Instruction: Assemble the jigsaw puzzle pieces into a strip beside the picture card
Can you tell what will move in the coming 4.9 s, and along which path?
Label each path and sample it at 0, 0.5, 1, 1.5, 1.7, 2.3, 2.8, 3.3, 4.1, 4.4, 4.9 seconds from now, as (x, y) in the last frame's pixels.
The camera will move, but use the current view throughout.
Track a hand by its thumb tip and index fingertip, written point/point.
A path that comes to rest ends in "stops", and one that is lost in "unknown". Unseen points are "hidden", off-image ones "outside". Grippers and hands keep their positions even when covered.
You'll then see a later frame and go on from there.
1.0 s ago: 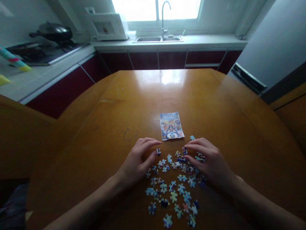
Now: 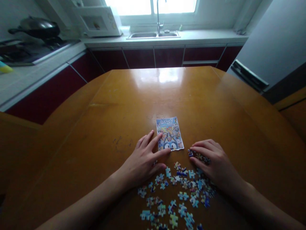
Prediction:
dark blue patterned puzzle piece: (190, 153) (191, 151) (192, 154) (192, 144) stops
light blue puzzle piece: hidden hidden hidden hidden hidden hidden hidden hidden hidden (200, 160) (193, 163)
turquoise puzzle piece: (197, 163) (197, 163) (197, 163) (197, 163) (197, 163) (197, 163) (197, 163) (206, 171) (204, 155) stops
left hand: (165, 166)/(170, 151) (164, 164)/(169, 150) (163, 161)/(169, 150) (163, 160)/(169, 150) (163, 159)/(169, 150) (162, 157)/(170, 146) (154, 158)/(156, 155) (157, 164)/(157, 163) (157, 160)/(159, 159) (157, 161)/(159, 161) (163, 170)/(167, 167)
right hand: (193, 157)/(190, 151) (194, 155)/(191, 149) (195, 158)/(192, 154) (194, 148)/(192, 142) (193, 148)/(190, 141) (207, 143)/(202, 142) (209, 159)/(207, 162) (199, 158)/(199, 160) (202, 174)/(201, 176) (202, 164)/(201, 164) (197, 171)/(197, 165)

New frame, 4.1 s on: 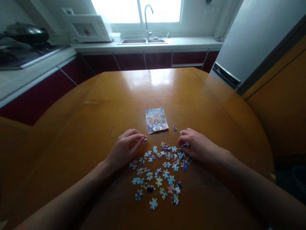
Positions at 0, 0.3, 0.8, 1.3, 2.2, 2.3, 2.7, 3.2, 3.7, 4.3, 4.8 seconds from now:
light blue puzzle piece: hidden (181, 139) (173, 139) (160, 156) (137, 149) stops
left hand: (144, 139)/(146, 140) (144, 140)/(146, 141) (148, 144)/(151, 142) (156, 158)/(157, 156) (133, 144)/(135, 144) (135, 147)/(138, 147) (135, 152)/(133, 152) (136, 153)/(139, 150) (138, 153)/(135, 151) (136, 149)/(136, 149) (136, 150)/(138, 149)
right hand: (181, 149)/(181, 150) (181, 140)/(180, 140) (174, 141)/(175, 139) (159, 160)/(162, 157) (183, 128)/(184, 130) (185, 126)/(186, 127) (186, 124)/(187, 125) (185, 125)/(187, 126) stops

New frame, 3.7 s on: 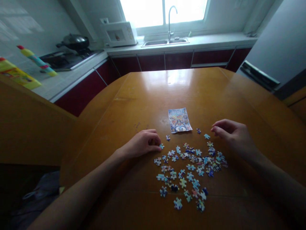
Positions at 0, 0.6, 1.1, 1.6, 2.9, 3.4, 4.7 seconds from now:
left hand: (162, 150)/(159, 147) (160, 145)/(160, 145) (160, 146)/(162, 145) (161, 146)/(165, 145) stops

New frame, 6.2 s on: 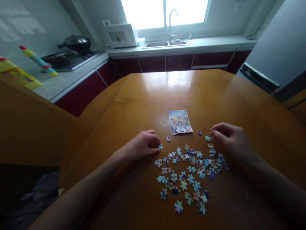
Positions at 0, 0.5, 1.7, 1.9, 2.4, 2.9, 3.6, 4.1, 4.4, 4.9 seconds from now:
light blue puzzle piece: (161, 147) (161, 148) (183, 147) (185, 143) (184, 129) (185, 131) (187, 133) (193, 119) (193, 116) (193, 115)
left hand: (160, 150)/(159, 147) (160, 150)/(159, 149) (185, 153)/(179, 148) (188, 150)/(181, 147) (182, 134)/(177, 133) (172, 127)/(176, 124) (174, 128)/(177, 128) (173, 128)/(177, 127) (173, 129)/(176, 129) (171, 126)/(176, 124)
right hand: (211, 131)/(211, 133) (211, 132)/(211, 134) (186, 150)/(187, 150) (188, 144)/(186, 145) (185, 129)/(185, 130) (188, 135)/(187, 138) (188, 133)/(183, 129) (193, 119)/(193, 117) (194, 116)/(194, 114) (194, 118)/(194, 115)

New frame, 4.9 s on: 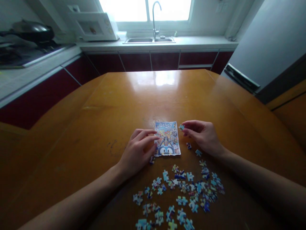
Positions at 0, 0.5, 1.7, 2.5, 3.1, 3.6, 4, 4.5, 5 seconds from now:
dark blue patterned puzzle piece: (188, 146) (188, 146) (188, 146) (188, 146) (188, 146) (189, 146) (199, 174) stops
left hand: (156, 143)/(161, 140) (158, 147)/(163, 141) (160, 149)/(164, 143) (159, 149)/(164, 143) (159, 149)/(163, 139) (153, 139)/(156, 136) (152, 137)/(156, 136) (155, 141)/(160, 139) (155, 141)/(159, 139)
right hand: (182, 131)/(182, 126) (184, 126)/(182, 123) (186, 124)/(182, 124) (187, 123)/(184, 124) (186, 128)/(184, 130) (192, 145)/(187, 143) (201, 175)/(202, 174) (188, 130)/(184, 126) (188, 131)/(184, 129)

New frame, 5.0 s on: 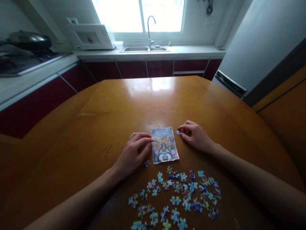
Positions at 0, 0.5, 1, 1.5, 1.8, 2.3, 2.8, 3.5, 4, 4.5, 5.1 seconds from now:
illustrated picture card: (164, 145) (164, 145) (163, 142) (162, 139) stops
light blue puzzle piece: (178, 132) (178, 133) (178, 135) (184, 151) stops
left hand: (150, 144)/(154, 143) (150, 144)/(154, 143) (155, 151)/(159, 140) (146, 139)/(150, 136) (152, 145)/(153, 144) (155, 149)/(157, 141) (152, 142)/(153, 138) (141, 152)/(145, 150) (141, 149)/(145, 149) stops
right hand: (182, 134)/(178, 132) (183, 132)/(180, 131) (180, 136)/(179, 136) (187, 153)/(184, 153) (193, 146)/(189, 140) (190, 145)/(189, 147) (191, 145)/(188, 146) (199, 154)/(197, 157) (205, 166)/(204, 168) (206, 169)/(207, 173) (201, 166)/(206, 173)

